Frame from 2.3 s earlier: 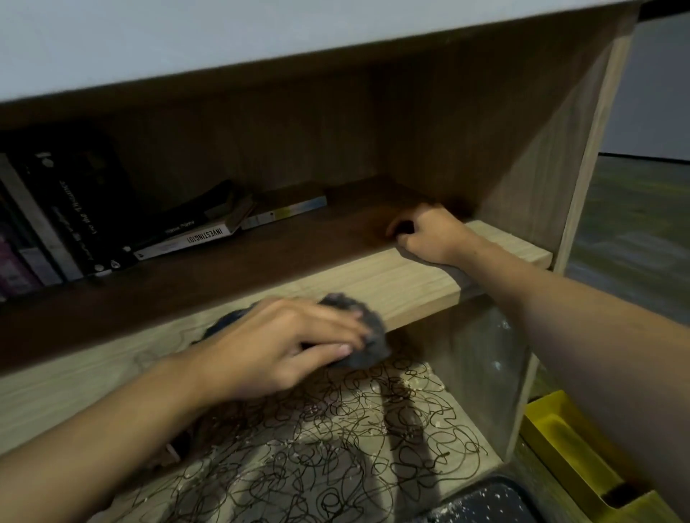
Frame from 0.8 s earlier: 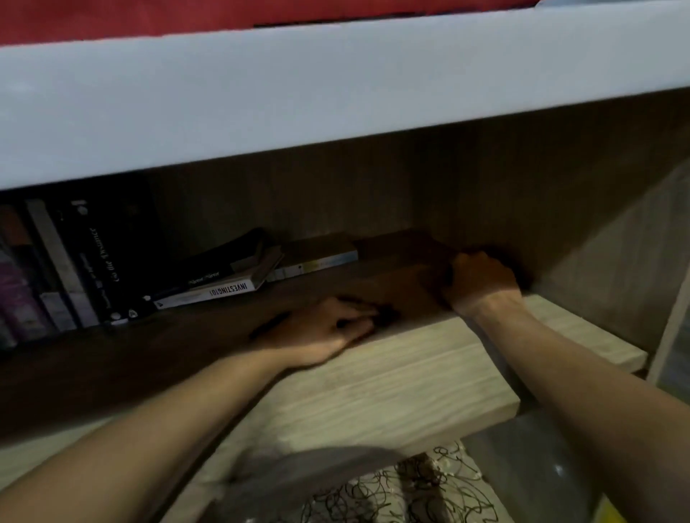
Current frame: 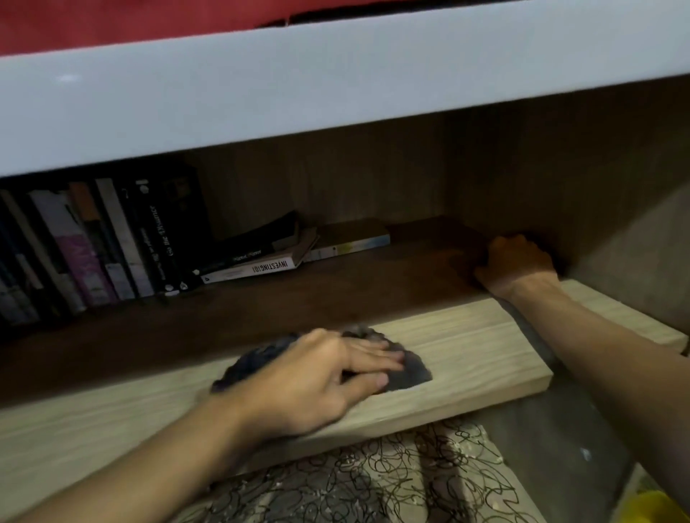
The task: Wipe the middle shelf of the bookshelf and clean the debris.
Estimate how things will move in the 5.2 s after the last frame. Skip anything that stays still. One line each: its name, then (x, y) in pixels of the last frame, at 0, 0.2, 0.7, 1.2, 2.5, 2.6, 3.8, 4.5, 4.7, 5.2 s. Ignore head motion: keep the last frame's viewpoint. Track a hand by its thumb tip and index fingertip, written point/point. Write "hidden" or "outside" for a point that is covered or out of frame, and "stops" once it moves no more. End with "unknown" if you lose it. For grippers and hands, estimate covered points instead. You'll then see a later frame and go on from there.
dark grey cleaning cloth: (350, 361) (313, 316) (276, 293) (332, 299) (191, 418) (202, 381) (193, 373) (261, 330) (308, 389) (333, 348)
left hand: (384, 367)/(403, 350) (355, 325)/(369, 312) (278, 241)/(283, 232) (191, 330)/(199, 324) (149, 331)/(160, 318) (154, 336)/(164, 322) (159, 311)/(173, 301) (258, 328)/(264, 320) (300, 388)/(317, 366) (329, 348)/(338, 327)
right hand: (469, 259)/(489, 259) (469, 261)/(490, 266) (343, 299)/(351, 252) (322, 302)/(340, 289) (126, 458)/(119, 439) (175, 386)/(174, 378) (142, 397)/(138, 390) (351, 292)/(364, 283) (354, 291)/(363, 288) (391, 288)/(399, 277)

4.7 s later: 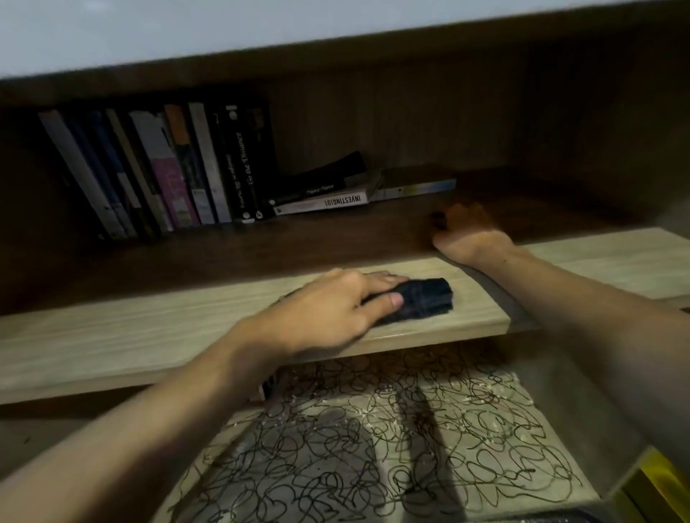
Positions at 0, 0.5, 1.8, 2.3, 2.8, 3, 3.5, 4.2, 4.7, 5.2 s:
dark grey cleaning cloth: (401, 300) (418, 271) (422, 316) (311, 284) (311, 333) (313, 314) (241, 328) (311, 200) (283, 250) (260, 280)
left hand: (399, 296)/(406, 284) (419, 268)/(420, 254) (435, 315)/(449, 308) (319, 276)/(329, 265) (318, 328)/(338, 315) (319, 308)/(334, 294) (262, 315)/(279, 301) (214, 210)/(219, 208) (167, 273)/(177, 260) (154, 276)/(164, 261)
right hand: (431, 226)/(436, 225) (469, 225)/(475, 216) (469, 228)/(469, 220) (447, 234)/(452, 231) (382, 244)/(378, 242) (383, 243)/(381, 244) (387, 241)/(383, 242) (318, 203)/(306, 159) (276, 271)/(268, 258) (263, 287)/(247, 277)

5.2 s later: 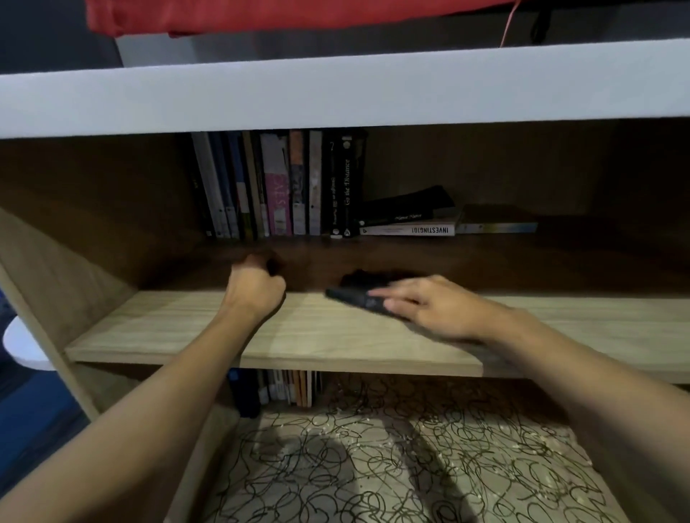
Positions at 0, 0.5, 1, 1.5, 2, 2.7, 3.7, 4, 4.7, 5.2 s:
dark grey cleaning cloth: (372, 293) (361, 321) (456, 306) (470, 297) (475, 293) (376, 289) (278, 259) (393, 274) (516, 326) (475, 296)
left hand: (271, 276)/(278, 264) (298, 282)/(306, 262) (343, 278)/(347, 259) (370, 250)/(386, 241) (496, 288)/(486, 283) (394, 283)/(394, 278) (319, 236)/(308, 235) (403, 274)/(407, 264) (542, 327)/(552, 319) (493, 297)/(491, 283)
right hand: (377, 300)/(358, 289) (382, 335)/(356, 320) (458, 320)/(436, 294) (465, 301)/(446, 281) (551, 271)/(546, 267) (520, 279)/(523, 276) (518, 267)/(520, 264) (517, 272)/(516, 267) (555, 262)/(547, 256) (534, 273)/(531, 271)

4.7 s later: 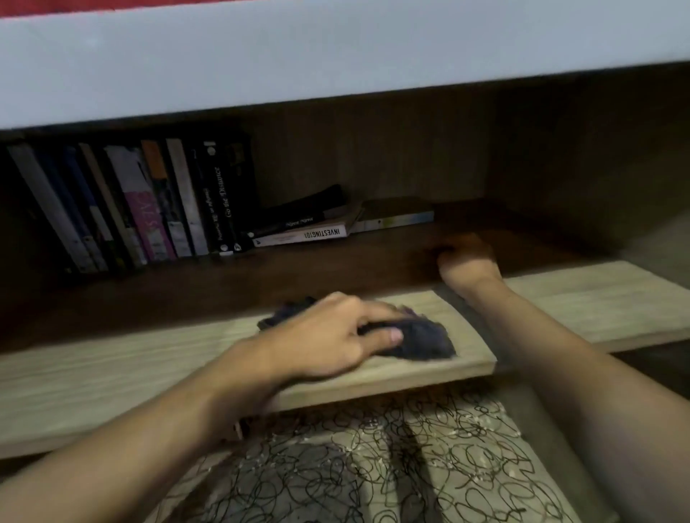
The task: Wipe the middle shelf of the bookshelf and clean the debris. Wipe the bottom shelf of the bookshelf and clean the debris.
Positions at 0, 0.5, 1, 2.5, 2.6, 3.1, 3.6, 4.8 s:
dark grey cleaning cloth: (388, 332) (356, 303) (243, 365) (160, 368) (213, 321) (284, 336) (393, 278) (415, 346)
left hand: (409, 330)/(424, 317) (370, 302)/(374, 285) (252, 363)/(271, 333) (91, 327)/(94, 310) (92, 329)/(100, 311) (145, 315)/(143, 311) (296, 274)/(310, 264) (472, 382)/(480, 325)
right hand: (441, 252)/(436, 246) (420, 267)/(420, 264) (414, 268)/(422, 265) (159, 386)/(145, 350) (212, 329)/(204, 311) (296, 350)/(277, 324) (394, 293)/(385, 278) (488, 308)/(464, 299)

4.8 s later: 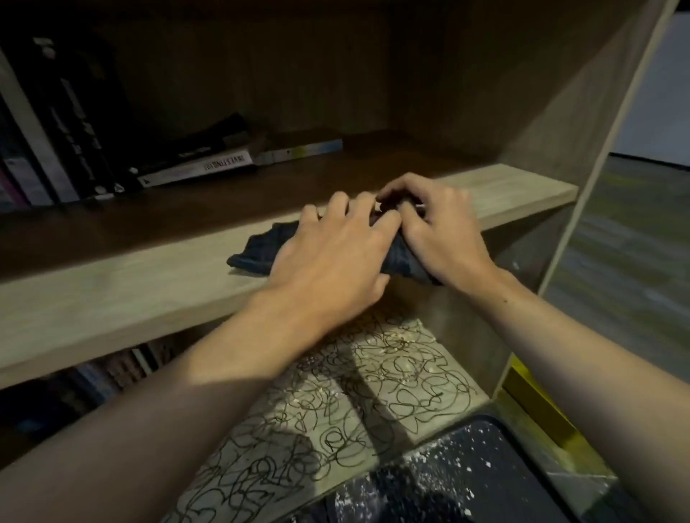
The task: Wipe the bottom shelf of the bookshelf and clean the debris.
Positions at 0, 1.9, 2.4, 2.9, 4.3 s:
dark grey cleaning cloth: (334, 246) (386, 310) (402, 321) (418, 332) (422, 356)
left hand: (388, 266)/(391, 214) (402, 317)/(384, 308) unknown
right hand: (397, 197)/(375, 194) (441, 375)/(439, 360) unknown

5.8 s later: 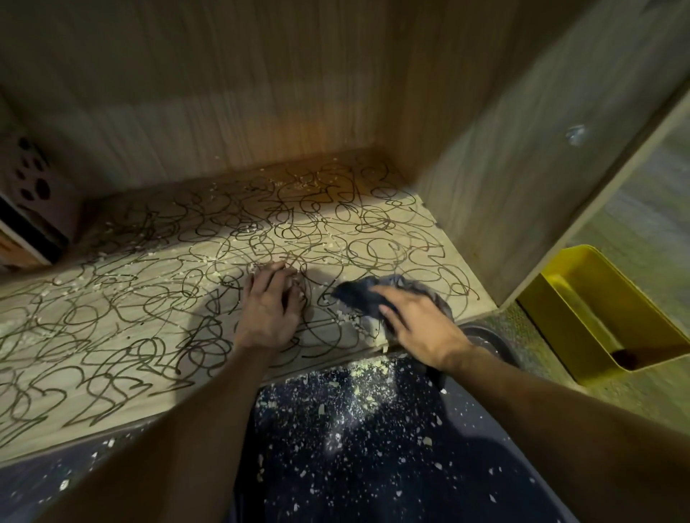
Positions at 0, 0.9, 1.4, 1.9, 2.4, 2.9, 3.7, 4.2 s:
dark grey cleaning cloth: (383, 299) (387, 305) (395, 305) (394, 307) (430, 278) hidden hidden hidden
left hand: (297, 285)/(292, 274) (296, 288)/(290, 268) (295, 292)/(291, 276) (296, 292)/(292, 274) (295, 260)/(290, 255) unknown
right hand: (381, 309)/(365, 282) (389, 331)/(360, 305) (384, 332)/(346, 311) (402, 346)/(355, 327) (393, 263)/(404, 233) unknown

